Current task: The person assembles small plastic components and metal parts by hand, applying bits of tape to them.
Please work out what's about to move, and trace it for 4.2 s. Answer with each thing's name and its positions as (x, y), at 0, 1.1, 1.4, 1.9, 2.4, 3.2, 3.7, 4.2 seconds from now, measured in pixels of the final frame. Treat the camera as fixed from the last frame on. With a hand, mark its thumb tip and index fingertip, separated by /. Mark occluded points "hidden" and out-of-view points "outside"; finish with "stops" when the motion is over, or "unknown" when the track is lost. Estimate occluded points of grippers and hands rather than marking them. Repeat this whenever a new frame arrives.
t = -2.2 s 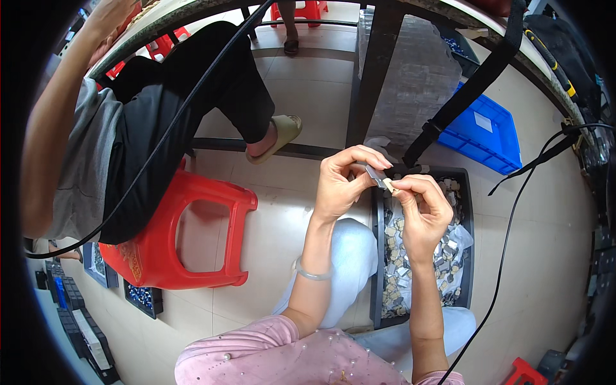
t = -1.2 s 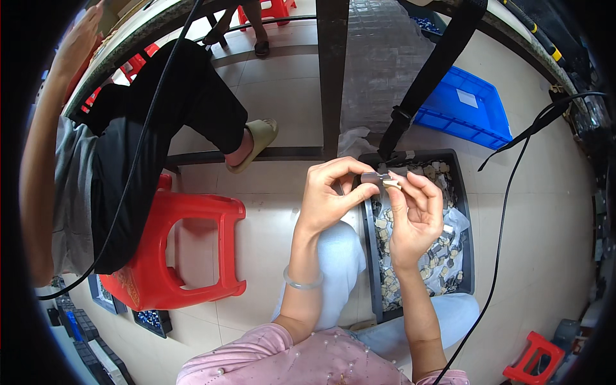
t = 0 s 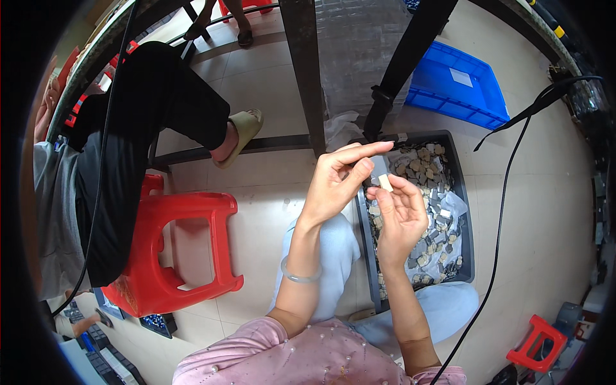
small grey and beige plastic component: (381, 174) (388, 171) (389, 171) (435, 181) (424, 187) (277, 158) (304, 174) (348, 200)
small grey and beige plastic component: hidden hidden hidden hidden (112, 11) (112, 11) hidden (393, 206)
left hand: (375, 161)/(386, 147) (322, 148)/(326, 137) (346, 153)/(334, 134) (375, 156)/(369, 143) (409, 179)/(422, 142) (263, 148)/(266, 139) (256, 155)/(258, 142) (382, 206)/(402, 188)

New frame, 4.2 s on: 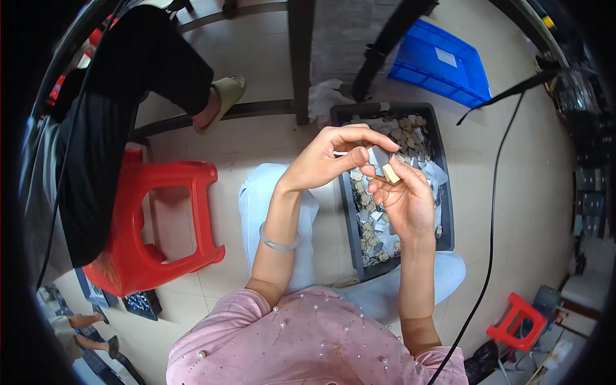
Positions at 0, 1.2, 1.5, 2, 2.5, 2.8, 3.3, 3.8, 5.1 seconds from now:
small grey and beige plastic component: (341, 153) (370, 162) (371, 165) (372, 157) (370, 155) (373, 154) (375, 157) stops
small grey and beige plastic component: (383, 164) (403, 175) (405, 177) (401, 168) (398, 168) (400, 166) (402, 168) (402, 174) (403, 167)
left hand: (377, 158)/(393, 145) (400, 168)/(402, 161) (400, 170)/(401, 164) (393, 163)/(396, 167) (391, 161)/(394, 165) (395, 160)/(398, 163) (402, 159)/(401, 161) (403, 164)/(401, 167) (403, 157)/(401, 161)
right hand: (401, 159)/(376, 159) (401, 195)/(404, 187) (403, 196)/(413, 190) (404, 187)/(408, 190) (406, 180)/(401, 184) (403, 181)/(401, 187) (400, 186)/(410, 189) (403, 193)/(413, 195) (412, 182)/(413, 178)

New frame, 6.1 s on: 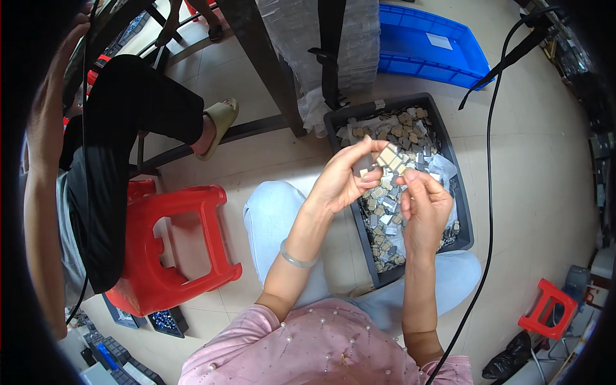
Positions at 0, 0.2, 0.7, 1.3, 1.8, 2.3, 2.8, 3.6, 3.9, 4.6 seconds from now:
small grey and beige plastic component: (363, 167) (361, 157) hidden hidden (331, 162) hidden hidden hidden hidden (360, 184)
small grey and beige plastic component: (392, 160) (407, 149) (353, 166) (315, 151) hidden hidden hidden hidden hidden hidden
small grey and beige plastic component: hidden hidden (308, 207) (290, 196) (365, 157) (376, 155) (375, 152) (381, 159) stops
left hand: (365, 135)/(387, 147) (350, 126)/(386, 133) (350, 139)/(364, 126) (312, 126)/(317, 118) (335, 180)/(375, 139) (342, 151)/(386, 142) (344, 134)/(378, 143) (358, 133)/(386, 158) (364, 142)/(380, 175) (375, 159)/(372, 179)
right hand: (412, 173)/(405, 172) (425, 163)/(417, 163) (374, 169)/(369, 159) (288, 212)/(284, 192) (381, 176)/(382, 170) (393, 176)/(390, 172) (391, 168)/(387, 167) (403, 163)/(399, 167) (405, 164)/(402, 170) (407, 163)/(404, 151)

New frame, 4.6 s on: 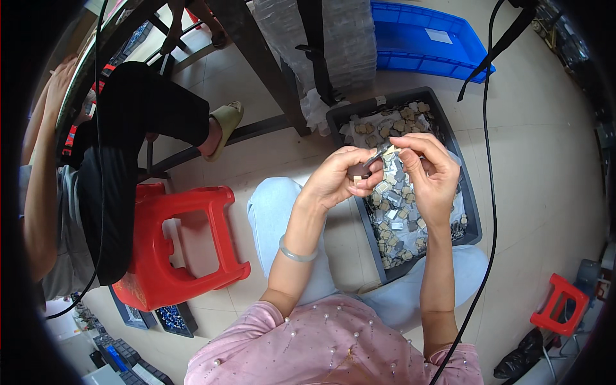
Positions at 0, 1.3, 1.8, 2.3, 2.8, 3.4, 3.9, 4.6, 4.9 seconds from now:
small grey and beige plastic component: (358, 173) (353, 155) (350, 153) (347, 157) (348, 156) (351, 157) (352, 156) (347, 161) (348, 169)
small grey and beige plastic component: (379, 154) (386, 151) (380, 156) (378, 160) (382, 163) (386, 166) (386, 165) (385, 157) (383, 167)
left hand: (371, 149)/(369, 168) (388, 159)/(383, 140) (379, 148)/(384, 130) (376, 153)/(387, 135) (377, 150)/(385, 141) (384, 151)/(390, 142) (383, 153)/(391, 143) (373, 160)/(389, 141) (372, 181)/(395, 152)
right hand: (401, 150)/(398, 139) (407, 148)/(401, 162) (395, 158)/(389, 170) (387, 166)/(381, 173) (391, 162)/(379, 170) (392, 162)/(386, 167) (393, 160)/(385, 168) (386, 170)/(388, 171) (385, 181)/(381, 171)

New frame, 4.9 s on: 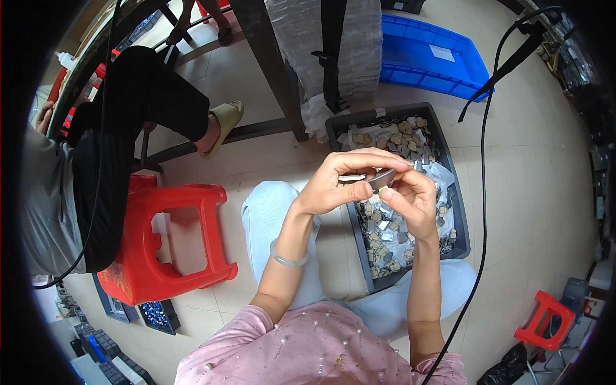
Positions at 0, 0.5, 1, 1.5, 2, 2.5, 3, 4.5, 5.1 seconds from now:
small grey and beige plastic component: (351, 178) (342, 160) (341, 156) (347, 157) (350, 163) (355, 169) (359, 151) (345, 159) (354, 159)
small grey and beige plastic component: hidden (352, 165) (354, 166) (356, 167) (358, 167) (365, 172) (353, 160) (373, 156) (377, 168)
small grey and beige plastic component: (382, 179) (379, 152) (374, 148) (377, 153) (383, 152) (386, 155) (416, 142) (402, 152) (399, 165)
left hand: (375, 191)/(397, 165) (385, 172)/(377, 131) (369, 146)/(369, 134) (372, 146)/(377, 142) (392, 170)/(379, 134) (394, 172)/(383, 138) (335, 131)/(372, 127) (359, 145)/(372, 128) (373, 161)/(374, 155)
right hand: (385, 193)/(381, 182) (399, 169)/(378, 158) (383, 167)/(398, 146) (383, 167)/(393, 153) (391, 164)/(400, 149) (389, 165)/(398, 149) (413, 155)/(417, 146) (381, 168)/(388, 154) (387, 171)/(395, 163)

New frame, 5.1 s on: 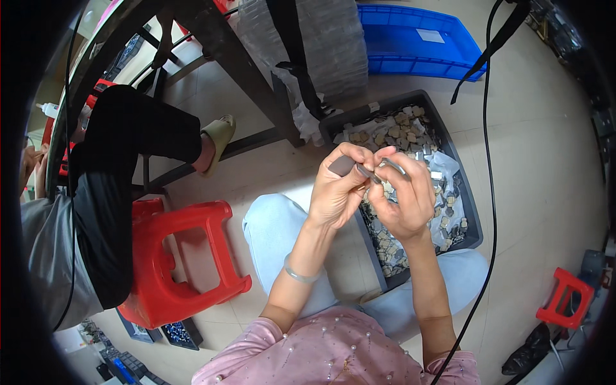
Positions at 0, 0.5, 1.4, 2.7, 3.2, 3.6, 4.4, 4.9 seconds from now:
small grey and beige plastic component: (342, 167) (341, 160) (346, 148) hidden hidden hidden (300, 148) (311, 143)
small grey and beige plastic component: (368, 173) (397, 141) (392, 129) hidden hidden hidden hidden hidden
small grey and beige plastic component: (393, 167) (418, 136) hidden hidden hidden hidden hidden hidden
left hand: (363, 167)/(363, 160) (347, 140)/(362, 123) (299, 129)/(349, 112) (136, 178)/(128, 185) (293, 131)/(297, 129) (289, 128)/(294, 126) (288, 130)/(293, 129) (294, 127)/(306, 123)
right hand: (380, 174)/(387, 165) (400, 156)/(400, 145) (401, 141)/(394, 138) unknown

